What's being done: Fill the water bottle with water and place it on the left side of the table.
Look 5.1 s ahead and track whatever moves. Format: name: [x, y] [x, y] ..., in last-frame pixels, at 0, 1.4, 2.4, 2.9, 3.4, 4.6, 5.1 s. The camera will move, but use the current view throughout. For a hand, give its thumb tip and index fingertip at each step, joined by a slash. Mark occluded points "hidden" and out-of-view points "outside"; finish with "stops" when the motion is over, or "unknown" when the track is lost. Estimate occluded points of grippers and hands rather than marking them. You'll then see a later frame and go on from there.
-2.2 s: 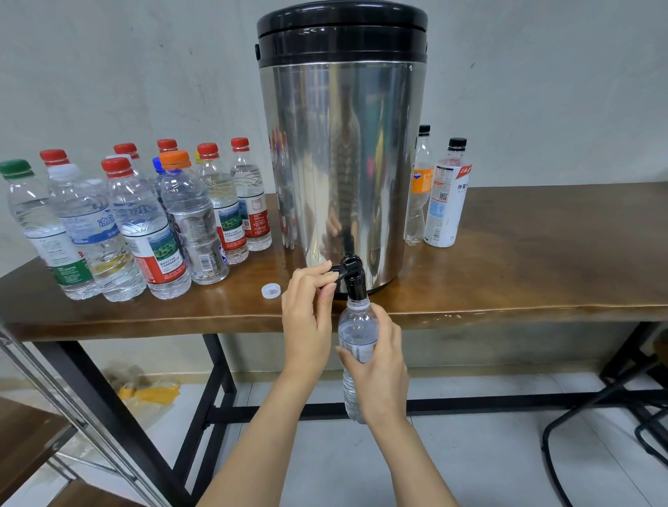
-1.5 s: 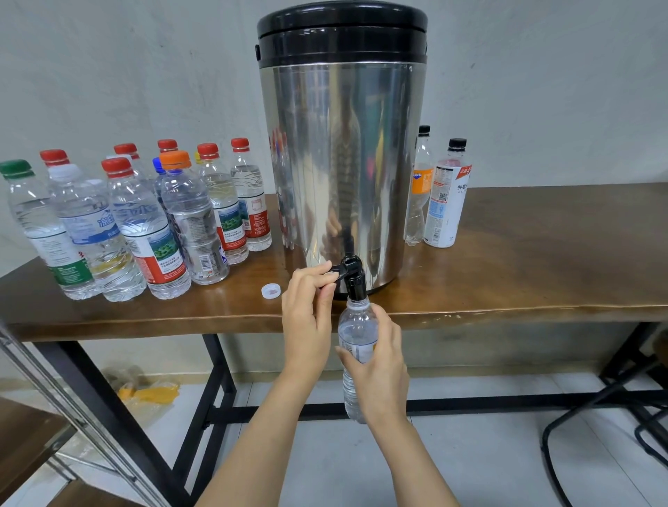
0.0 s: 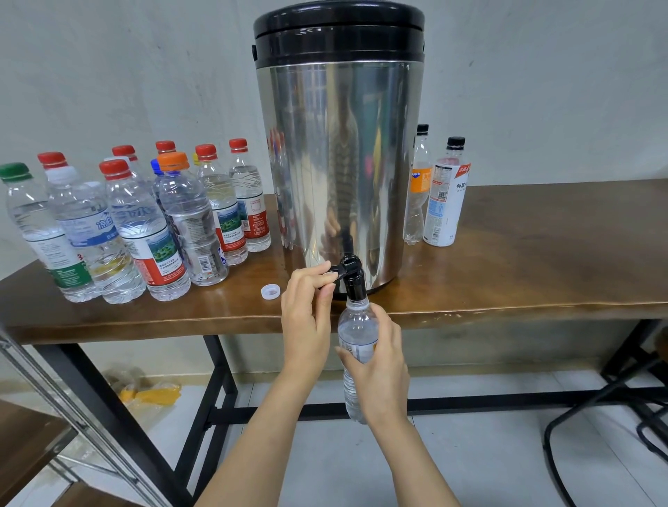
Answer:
clear bottle with blue and white label: [359, 356] [358, 358] [361, 358] [360, 365] [322, 364] [219, 242] [220, 244]
white bottle cap: [270, 292] [270, 292] [273, 291] [273, 290] [243, 270] [199, 165] [203, 171]
black dispenser tap lever: [338, 271] [335, 272] [352, 248] stops
left hand: [325, 280]/[336, 274] [336, 285]/[333, 278] [355, 234]/[369, 217] [279, 293]/[275, 272] [247, 266]/[246, 260] [196, 164]/[193, 158] [197, 162]/[210, 161]
right hand: [337, 345]/[371, 303] [338, 346]/[370, 304] [340, 346]/[371, 304] [338, 354]/[369, 311] [297, 356]/[324, 305] [192, 235]/[222, 183] [193, 234]/[223, 184]

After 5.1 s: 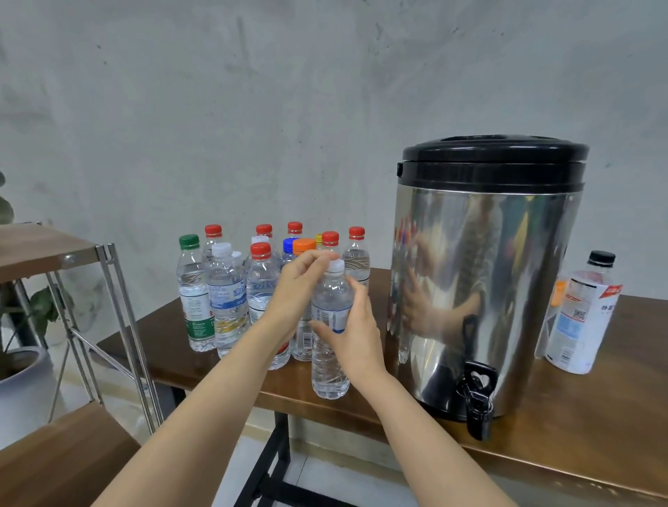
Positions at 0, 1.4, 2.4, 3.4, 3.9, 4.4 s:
clear bottle with blue and white label: [332, 331] [343, 306] [346, 299] stops
white bottle cap: [335, 267] [345, 253] stops
bottle with white and red label: [582, 317] [582, 317] [582, 317] [582, 317] [584, 315] [620, 327]
black bottle cap: [601, 257] [601, 257] [601, 257] [601, 257] [605, 259] [637, 266]
left hand: [330, 256]/[341, 256] [305, 333]/[291, 300] [332, 393]/[336, 371] [597, 407]/[591, 377] [590, 403]/[581, 374] [605, 402]/[602, 381]
right hand: [310, 319]/[344, 275] [325, 340]/[367, 297] [344, 426]/[346, 399] [617, 358]/[642, 325] [568, 301]/[620, 272] [594, 313]/[649, 279]

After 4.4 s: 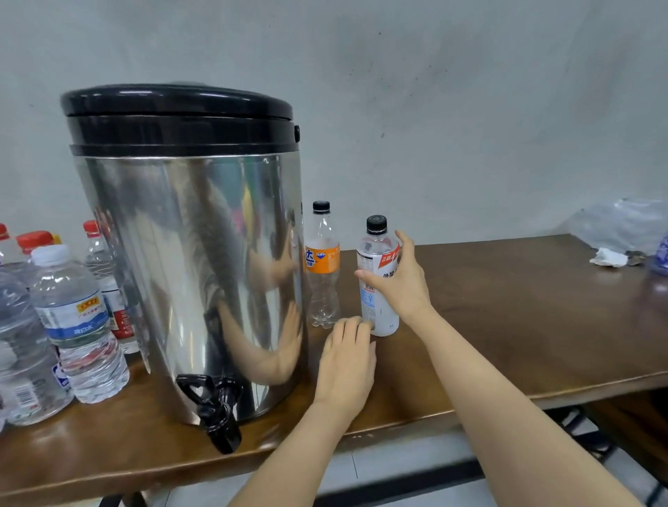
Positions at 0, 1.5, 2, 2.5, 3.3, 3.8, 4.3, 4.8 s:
bottle with white and red label: [379, 280] outside outside outside outside outside outside outside
black bottle cap: [377, 224] outside outside [1, 459] [57, 431] [65, 446] stops
left hand: [375, 350]/[370, 332] [15, 418]/[30, 377] outside [31, 452]/[15, 452] [109, 398]/[113, 394] [194, 383]/[210, 353] [200, 389]/[214, 355] [206, 385]/[219, 355]
right hand: [356, 272]/[394, 233] outside/[68, 406] outside/[39, 443] outside/[90, 443] outside/[239, 428] outside/[289, 447] outside/[261, 448] outside/[255, 445]

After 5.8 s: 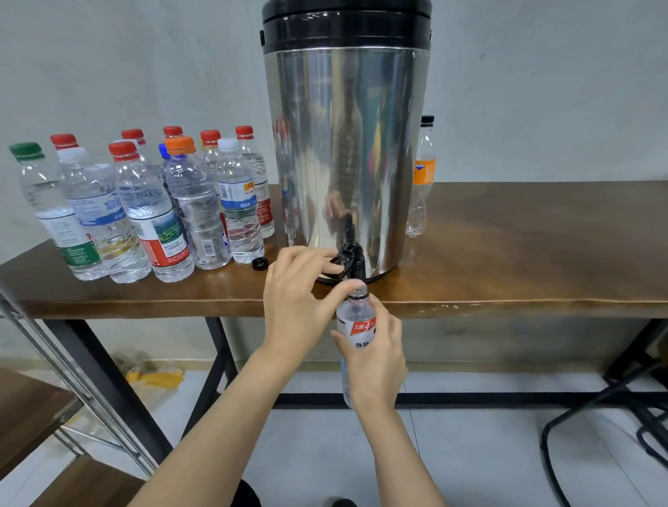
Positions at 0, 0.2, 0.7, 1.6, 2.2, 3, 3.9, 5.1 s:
left hand: [358, 275]/[336, 272] [342, 266]/[334, 269] [327, 260]/[329, 262] stops

